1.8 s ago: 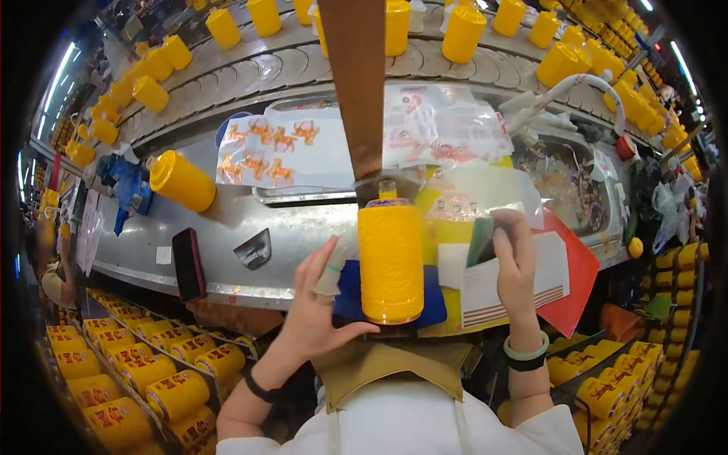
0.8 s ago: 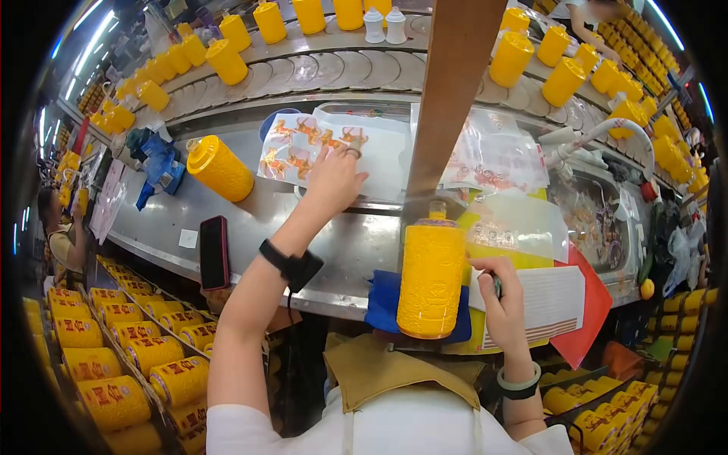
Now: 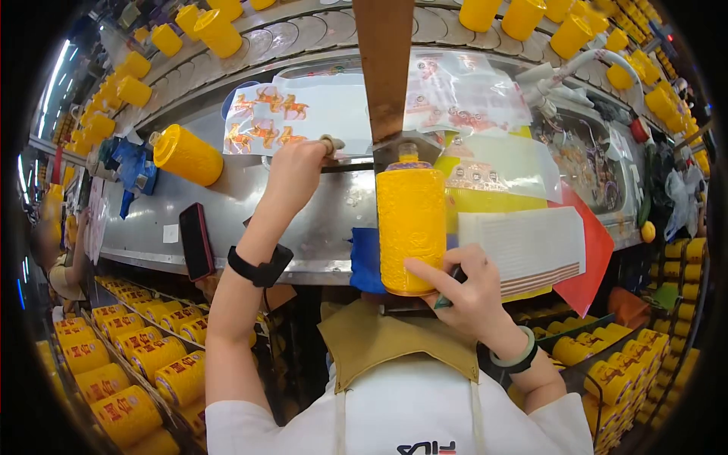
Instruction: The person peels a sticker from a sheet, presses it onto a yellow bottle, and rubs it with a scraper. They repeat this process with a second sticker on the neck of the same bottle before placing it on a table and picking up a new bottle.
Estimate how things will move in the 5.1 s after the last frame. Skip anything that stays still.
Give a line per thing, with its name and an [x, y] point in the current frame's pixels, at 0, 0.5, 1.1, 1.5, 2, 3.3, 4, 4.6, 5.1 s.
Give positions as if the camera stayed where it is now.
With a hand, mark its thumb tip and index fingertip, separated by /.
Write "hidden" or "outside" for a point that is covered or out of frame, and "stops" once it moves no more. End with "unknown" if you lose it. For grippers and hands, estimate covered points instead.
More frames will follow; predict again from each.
green and black scraper: [452, 284] [490, 222] [455, 230] [456, 225] [460, 219] [467, 217] stops
horse sticker: [363, 148] [424, 213] [412, 218] [409, 222] [412, 220] [417, 221] stops
left hand: [320, 158]/[327, 152] [399, 205]/[422, 190] [393, 208]/[389, 182] [385, 204]/[380, 178] [377, 201]/[385, 182] [406, 228]/[382, 184] [413, 244]/[383, 188] [416, 238]/[383, 186] [414, 238]/[382, 186]
right hand: [425, 295]/[411, 267] [455, 216]/[459, 185] [425, 226]/[442, 188] [427, 220]/[437, 185] [434, 213]/[438, 184] [430, 216]/[439, 177] [439, 211]/[444, 176] [433, 213]/[441, 174] [432, 213]/[442, 176]

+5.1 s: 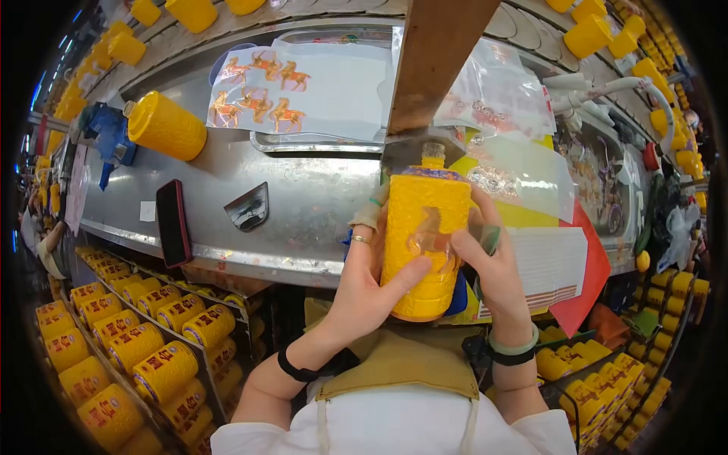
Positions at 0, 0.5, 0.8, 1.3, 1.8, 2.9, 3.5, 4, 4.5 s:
green and black scraper: [489, 239] [489, 238] [488, 239] [493, 235] [506, 196] [464, 261] [462, 209] [465, 285] [487, 240]
left hand: [428, 262]/[394, 190] [414, 252]/[388, 187] [426, 264]/[393, 187] [426, 262]/[397, 191] [423, 263]/[397, 191] [440, 305]/[420, 218] [429, 304]/[386, 218] [414, 315]/[387, 214] [421, 225]/[398, 168]
right hand: [451, 233]/[463, 184] [457, 231]/[461, 188] [453, 235]/[459, 185] [472, 224]/[460, 190] [516, 194]/[527, 156] [474, 246]/[474, 230] [471, 243]/[469, 220] [487, 279]/[478, 262] [452, 237]/[467, 193]

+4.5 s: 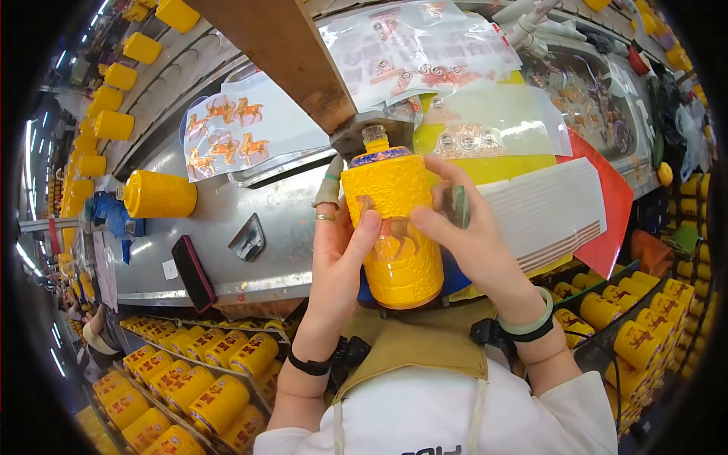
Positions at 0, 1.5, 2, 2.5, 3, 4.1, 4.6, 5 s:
green and black scraper: [457, 206] hidden [470, 220] [470, 210] [425, 248] [417, 245] [451, 265] [554, 148]
horse sticker: [391, 227] [391, 211] [386, 224] stops
left hand: [373, 213]/[344, 164] [309, 226]/[357, 189] [352, 219]/[367, 191] [451, 301]/[420, 220] [413, 278]/[354, 217] [407, 284]/[349, 220] [424, 293]/[365, 227] [426, 287]/[364, 217]
right hand: [413, 214]/[423, 164] [406, 269]/[389, 257] [476, 221]/[488, 185] [484, 200]/[488, 171] [440, 281]/[426, 278] [437, 271]/[417, 280] [465, 265]/[449, 239] [532, 147]/[533, 131]

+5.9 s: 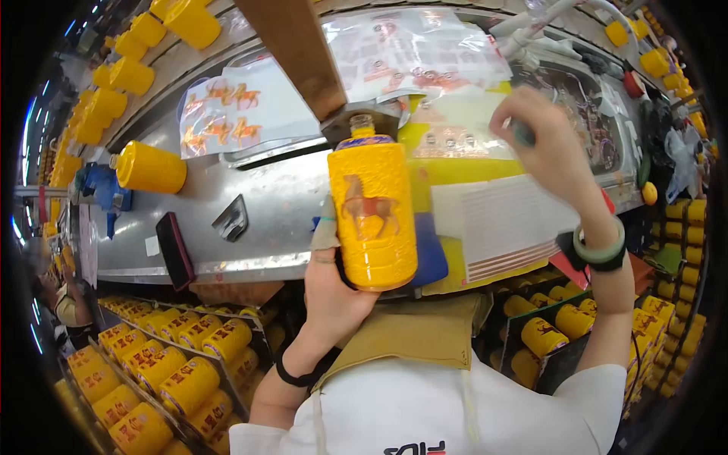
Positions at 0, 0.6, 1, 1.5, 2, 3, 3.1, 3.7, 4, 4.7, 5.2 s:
green and black scraper: [522, 133] [417, 245] [435, 252] [439, 251] [435, 251] [429, 246] [431, 246] [436, 254] [436, 254] [422, 228] [361, 239]
left hand: [394, 271]/[348, 210] [372, 261]/[329, 187] [370, 262]/[331, 186] [357, 258]/[327, 187] [360, 260]/[329, 190] [363, 259]/[327, 191] [363, 259]/[328, 190] [363, 260]/[328, 191] [364, 259]/[328, 191] [379, 264]/[326, 191] [381, 262]/[328, 193]
right hand: [503, 133]/[502, 123] [405, 245]/[391, 227] [389, 253]/[414, 246] [392, 253]/[415, 244] [388, 256]/[416, 246] [382, 240]/[415, 242] [388, 239]/[415, 242] [389, 257]/[412, 244] [388, 257]/[412, 244] [426, 224]/[432, 190] [388, 237]/[359, 216]

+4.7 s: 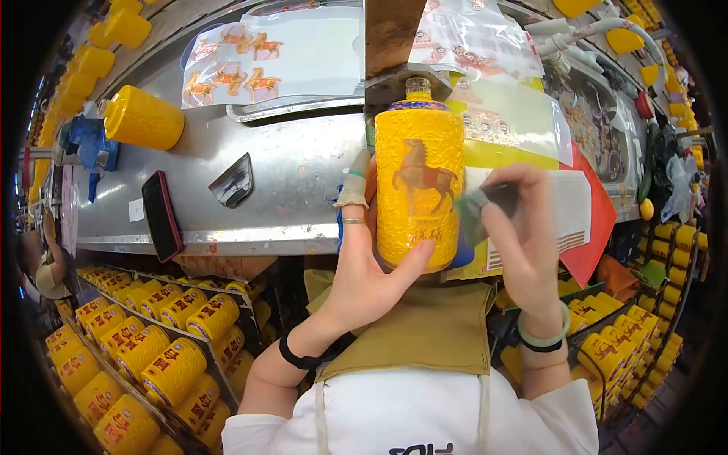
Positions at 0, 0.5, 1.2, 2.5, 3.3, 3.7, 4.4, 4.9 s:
green and black scraper: [482, 209] [432, 214] [417, 292] [461, 261] [484, 204] [504, 187] [480, 200] [489, 139]
horse sticker: [424, 177] [417, 172] [423, 178] [434, 178] [409, 181] [411, 181] [415, 182] [429, 178]
small red lettering sticker: [424, 234] [425, 234] [424, 235] hidden [410, 235] [413, 237] [418, 235] [431, 233]
left hand: [427, 244]/[372, 155] [430, 242]/[373, 158] [426, 278]/[369, 172] [413, 257]/[387, 196] [397, 257]/[370, 195] [424, 283]/[376, 182] [414, 252]/[414, 179] [424, 256]/[387, 173]
right hand: [487, 205]/[498, 170] [458, 214]/[440, 187] [450, 306]/[433, 302] [466, 248]/[476, 234] [493, 188]/[498, 171] [513, 173]/[515, 161] [491, 195]/[491, 158] [494, 149]/[493, 122]

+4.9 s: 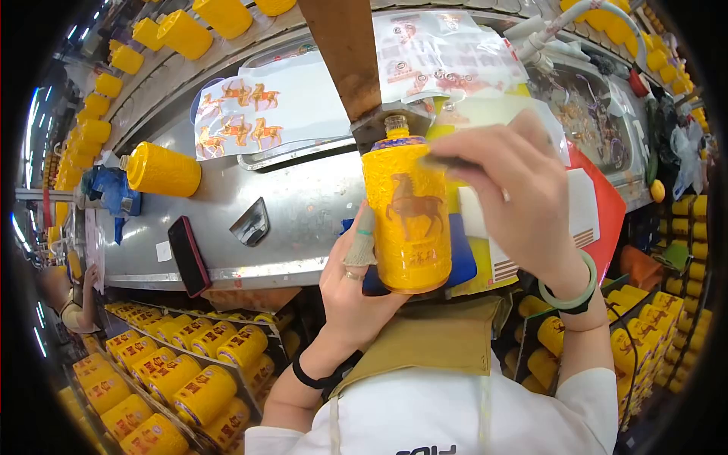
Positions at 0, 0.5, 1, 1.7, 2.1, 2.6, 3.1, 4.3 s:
green and black scraper: [450, 166] [404, 156] [441, 190] [422, 224] [443, 277] [449, 261] [442, 254] [465, 217]
horse sticker: [415, 206] [422, 205] [415, 205] [407, 204] [416, 205] [411, 206] [398, 209] [401, 211]
left hand: [421, 276]/[375, 207] [427, 282]/[361, 209] [428, 285]/[363, 203] [419, 262]/[374, 198] [427, 295]/[361, 214] [420, 277]/[365, 213] [413, 281]/[370, 215] [419, 270]/[380, 202]
right hand: [459, 174]/[450, 151] [422, 166]/[415, 145] [457, 191]/[441, 169] [436, 224]/[424, 203] [449, 310]/[434, 308] [448, 305]/[439, 298] [440, 263]/[445, 238] [474, 202]/[471, 185]

